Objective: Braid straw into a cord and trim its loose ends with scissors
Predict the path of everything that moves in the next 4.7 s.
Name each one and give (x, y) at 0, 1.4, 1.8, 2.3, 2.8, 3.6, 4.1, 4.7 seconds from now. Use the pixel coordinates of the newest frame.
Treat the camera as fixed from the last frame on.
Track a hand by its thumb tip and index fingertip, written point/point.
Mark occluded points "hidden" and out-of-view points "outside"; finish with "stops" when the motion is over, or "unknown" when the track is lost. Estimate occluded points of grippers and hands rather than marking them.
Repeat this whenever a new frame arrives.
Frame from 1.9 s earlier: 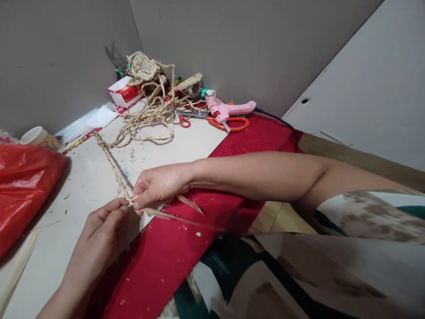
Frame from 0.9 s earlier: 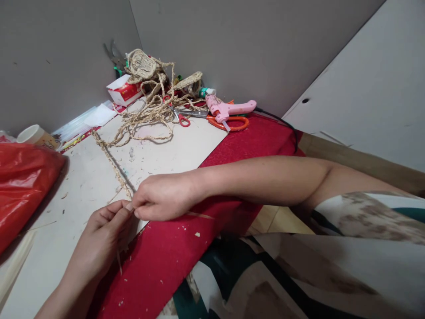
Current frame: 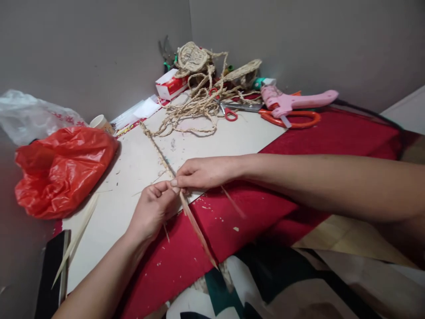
braided straw cord: (161, 159) (164, 154) (167, 148) (166, 149) (163, 152) stops
wide pale straw strip: (77, 236) (95, 222) (176, 252) (195, 235) (201, 229) (222, 205) (220, 196) (209, 234)
left hand: (184, 185)/(182, 197) (99, 190)/(96, 192) (170, 197)/(161, 172) (185, 194)/(168, 179) (184, 195)/(165, 173) (171, 187)/(163, 187) (172, 187)/(163, 189) (170, 186)/(160, 179)
right hand: (173, 185)/(188, 195) (170, 180)/(186, 185) (171, 178)/(182, 187) (168, 182)/(184, 185) (168, 179)/(182, 184) (172, 184)/(182, 188) (167, 181)/(176, 191) (167, 185)/(187, 185)

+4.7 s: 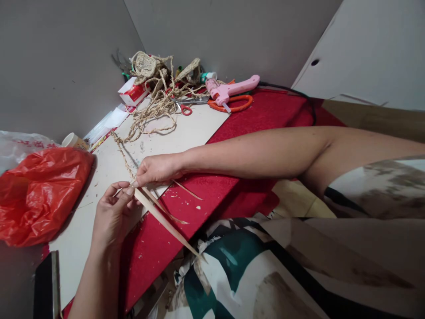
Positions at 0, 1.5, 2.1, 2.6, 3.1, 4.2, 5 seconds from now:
wide pale straw strip: (165, 222) (172, 206) (177, 207) (154, 190) (171, 208) (141, 223) (125, 236)
left hand: (135, 189)/(128, 185) (141, 193)/(136, 195) (144, 193)/(138, 195) unknown
right hand: (133, 189)/(150, 185) (142, 189)/(149, 190) (144, 188)/(149, 190) (143, 185)/(149, 188) (137, 189)/(144, 189) (133, 189)/(136, 196) (134, 192)/(142, 199)

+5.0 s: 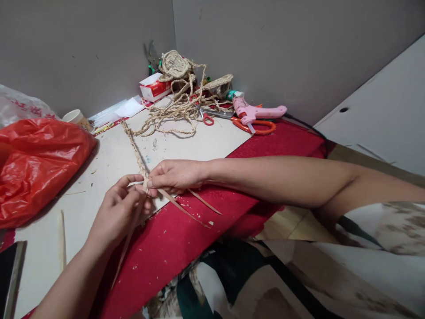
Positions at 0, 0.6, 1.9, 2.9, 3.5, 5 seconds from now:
left hand: (149, 190)/(145, 183) (153, 187)/(147, 184) (147, 193)/(144, 180) (155, 192)/(153, 192) (155, 184)/(152, 203) (154, 188)/(150, 204)
right hand: (146, 187)/(155, 197) (146, 192)/(161, 196) (145, 189)/(160, 186) (151, 192)/(163, 191) (160, 188)/(163, 197) (154, 197)/(146, 188)

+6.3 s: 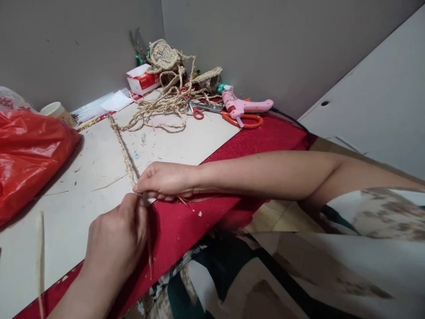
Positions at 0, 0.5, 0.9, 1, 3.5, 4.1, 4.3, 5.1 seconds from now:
narrow pale straw strip: (40, 253) (40, 253) (40, 253) (40, 253) (109, 199) (176, 232) (176, 230) (173, 237)
left hand: (142, 207)/(141, 209) (124, 190)/(127, 189) (141, 195)/(144, 202) (142, 193)/(143, 204) unknown
right hand: (138, 194)/(150, 198) (134, 193)/(137, 200) (147, 195)/(150, 202) (148, 194)/(151, 202) (47, 184)/(62, 185) (144, 220)/(159, 201) (144, 218)/(157, 201) (148, 220)/(162, 205)

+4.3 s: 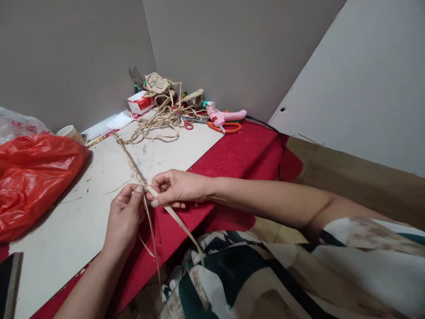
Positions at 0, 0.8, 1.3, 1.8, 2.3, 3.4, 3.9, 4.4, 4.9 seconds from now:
narrow pale straw strip: (177, 219) (175, 225) (159, 236) (161, 233) (177, 234) (164, 216) (173, 177) (181, 144) (181, 144)
right hand: (149, 208)/(160, 196) (153, 211)/(163, 200) (146, 216)/(153, 213) (149, 208)/(155, 214) (153, 203)/(158, 208) (165, 220)/(168, 224) (165, 151)/(156, 152) (156, 185)/(145, 179) (153, 184)/(145, 176)

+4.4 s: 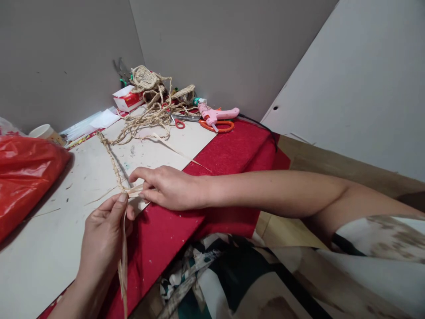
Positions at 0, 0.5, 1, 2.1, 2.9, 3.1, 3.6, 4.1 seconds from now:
left hand: (131, 195)/(131, 215) (135, 195)/(131, 216) (133, 196)/(129, 215) (131, 210)/(124, 225) (111, 200)/(114, 194) (132, 201)/(136, 205) (133, 200)/(129, 203) (131, 205)/(127, 210)
right hand: (144, 194)/(131, 188) (141, 193)/(132, 183) (134, 201)/(136, 204) (132, 202)/(139, 213) (134, 205)/(133, 210) (135, 205)/(136, 209) (139, 203)/(142, 208) (137, 205)/(138, 211)

